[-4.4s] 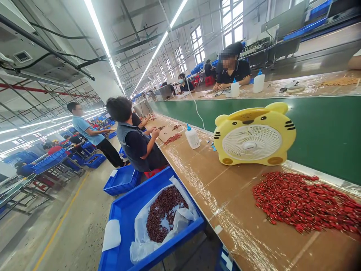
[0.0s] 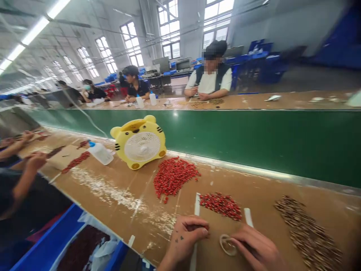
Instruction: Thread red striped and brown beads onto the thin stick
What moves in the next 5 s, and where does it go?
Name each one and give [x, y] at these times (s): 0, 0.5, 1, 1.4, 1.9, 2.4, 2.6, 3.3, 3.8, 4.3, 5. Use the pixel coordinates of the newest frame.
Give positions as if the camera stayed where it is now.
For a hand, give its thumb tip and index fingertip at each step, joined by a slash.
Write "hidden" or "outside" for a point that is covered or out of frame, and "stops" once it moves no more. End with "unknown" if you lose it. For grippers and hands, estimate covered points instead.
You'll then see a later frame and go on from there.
thin wooden stick: [230, 243] [230, 243] [233, 242] [227, 235] [226, 234] [230, 243] stops
red striped bead: hidden [213, 231] [214, 231] [217, 233] [216, 234] [214, 233] [216, 233] [215, 232] [216, 232] [223, 239] [225, 241]
small brown bead: hidden hidden hidden hidden hidden hidden hidden hidden [283, 235] [225, 238] [226, 239]
left hand: [210, 233]/[207, 224] [214, 233]/[212, 228] [214, 233]/[213, 230] [217, 236]/[216, 233] [218, 235]/[216, 232] [216, 235]/[213, 232] [217, 235]/[215, 233] [217, 235]/[215, 232] [216, 235]/[215, 233] [219, 240]/[225, 241] [219, 243]/[228, 243]
right hand: [233, 241]/[231, 246] [233, 240]/[234, 246] [239, 241]/[241, 249] [236, 234]/[236, 244] [236, 231]/[240, 245] [251, 233]/[254, 242] [297, 233]/[287, 231] [298, 234]/[293, 238] [288, 240]/[285, 242] [227, 241]/[226, 242] [228, 242]/[222, 240]

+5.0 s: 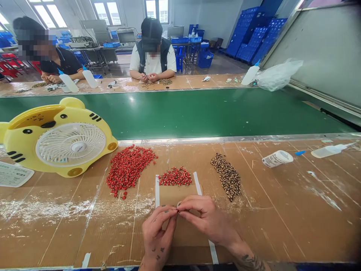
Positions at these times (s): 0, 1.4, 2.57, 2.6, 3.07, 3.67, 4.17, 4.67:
left hand: [174, 215]/[179, 213] [126, 197]/[130, 195] [172, 208]/[170, 205] [172, 208]/[170, 205] [174, 211]/[172, 208] [176, 213]/[174, 209] [176, 211]/[175, 208] [175, 210]/[174, 207]
right hand: [180, 212]/[175, 213] [186, 168]/[183, 170] [185, 205]/[184, 205] [186, 204]/[184, 203] [183, 206]/[183, 211] [186, 209]/[187, 213] [189, 204]/[192, 210] [189, 205]/[190, 210]

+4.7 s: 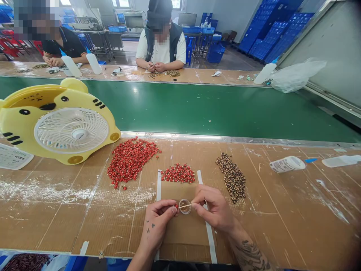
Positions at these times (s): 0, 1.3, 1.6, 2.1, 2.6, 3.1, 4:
red striped bead: [177, 206] [175, 205] [176, 205] [175, 206] [175, 206] [182, 213] [182, 219]
small brown bead: hidden hidden hidden hidden [217, 177] [184, 211] [183, 216]
left hand: [177, 207]/[177, 204] [175, 207]/[171, 202] [176, 207]/[172, 202] [175, 207]/[172, 203] [175, 208]/[173, 204] [177, 216]/[183, 216] [181, 220]/[181, 221]
right hand: [193, 204]/[194, 210] [229, 179]/[224, 178] [228, 175]/[225, 181] [230, 175]/[225, 180] [218, 179]/[215, 182] [185, 214]/[184, 215] [184, 219]/[182, 224]

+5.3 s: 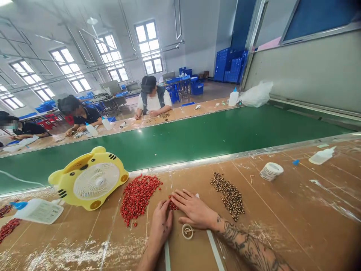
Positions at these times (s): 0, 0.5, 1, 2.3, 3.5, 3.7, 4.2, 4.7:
red striped bead: hidden hidden hidden [173, 228] [178, 234] [178, 233] stops
small pile of red capped beads: [174, 204] [176, 204] [181, 200] [179, 198] stops
left hand: [169, 212]/[173, 202] [176, 219]/[173, 198] [174, 219]/[173, 201] [173, 230]/[170, 227] [178, 236]/[177, 233] [178, 236]/[177, 233] stops
right hand: [180, 223]/[171, 200] [176, 218]/[171, 194] [190, 197]/[185, 185] [190, 231]/[191, 236] [190, 229]/[194, 236] [191, 229]/[195, 237] [189, 222]/[192, 230] [189, 222]/[192, 230]

